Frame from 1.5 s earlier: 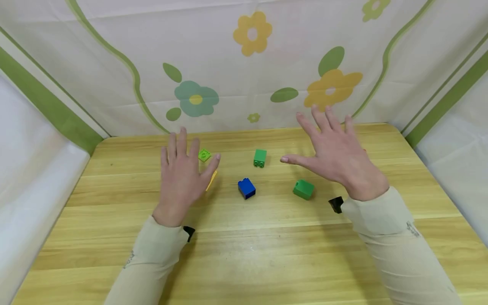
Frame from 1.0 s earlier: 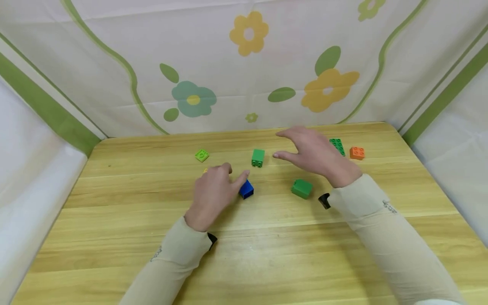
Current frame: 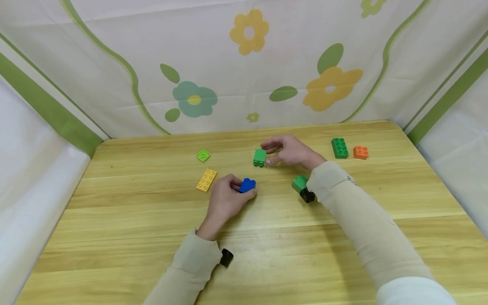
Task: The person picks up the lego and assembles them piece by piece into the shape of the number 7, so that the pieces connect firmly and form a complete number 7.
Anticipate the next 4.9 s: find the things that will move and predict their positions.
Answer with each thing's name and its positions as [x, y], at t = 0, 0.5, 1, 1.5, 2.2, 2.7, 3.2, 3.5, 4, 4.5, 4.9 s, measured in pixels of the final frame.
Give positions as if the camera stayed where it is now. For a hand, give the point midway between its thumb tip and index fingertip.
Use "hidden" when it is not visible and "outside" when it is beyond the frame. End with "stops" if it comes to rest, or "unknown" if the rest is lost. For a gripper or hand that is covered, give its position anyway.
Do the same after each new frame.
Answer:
blue square lego brick: [247, 186] [247, 187] [247, 188] [246, 189] [248, 185] [250, 183] [257, 183] [259, 181] stops
green square lego brick: [260, 158] [260, 158] [259, 159] [257, 160] [258, 146] [261, 142] [268, 154] [272, 158] [271, 159] [266, 162] [262, 166]
left hand: [249, 190] [249, 191] [248, 193] [247, 194] [248, 189] [251, 184] [259, 185] [262, 183] [261, 177] stops
right hand: [264, 154] [261, 156] [258, 159] [260, 160] [263, 148] [264, 142] [271, 156] [274, 160] [274, 161] [270, 164] [264, 168]

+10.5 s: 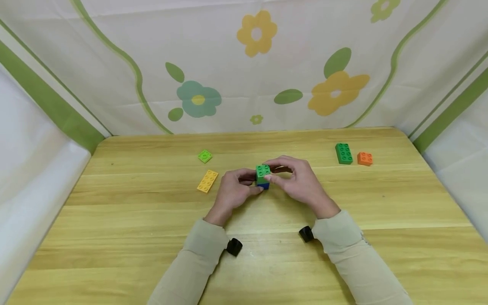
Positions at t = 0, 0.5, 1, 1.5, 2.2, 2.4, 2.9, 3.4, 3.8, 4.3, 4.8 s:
green square lego brick: hidden hidden hidden [304, 192] [303, 189] [303, 190] [302, 189] [301, 188] [293, 173] [279, 159] [268, 162]
right hand: [264, 173] [264, 173] [265, 172] [283, 168] [301, 192] [302, 193] [302, 191] [300, 190] [293, 174] [281, 159] [269, 162]

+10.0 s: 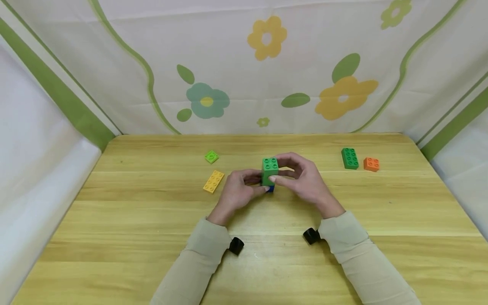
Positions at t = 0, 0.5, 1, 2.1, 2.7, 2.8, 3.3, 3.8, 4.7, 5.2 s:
yellow flat lego plate: [213, 181] [213, 181] [213, 181] [214, 180] [216, 177] [216, 174] [231, 161] [244, 157] [258, 159] [263, 161]
left hand: [267, 182] [267, 182] [267, 182] [213, 183] [215, 179] [216, 176] [233, 163] [246, 159] [262, 160] [267, 163]

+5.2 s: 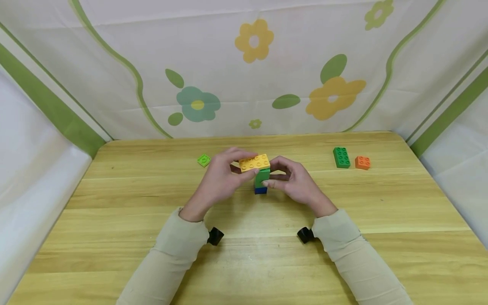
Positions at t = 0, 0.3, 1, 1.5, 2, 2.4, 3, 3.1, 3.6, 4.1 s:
right hand: [263, 177] [263, 177] [263, 177] [263, 177] [269, 161] [266, 162] stops

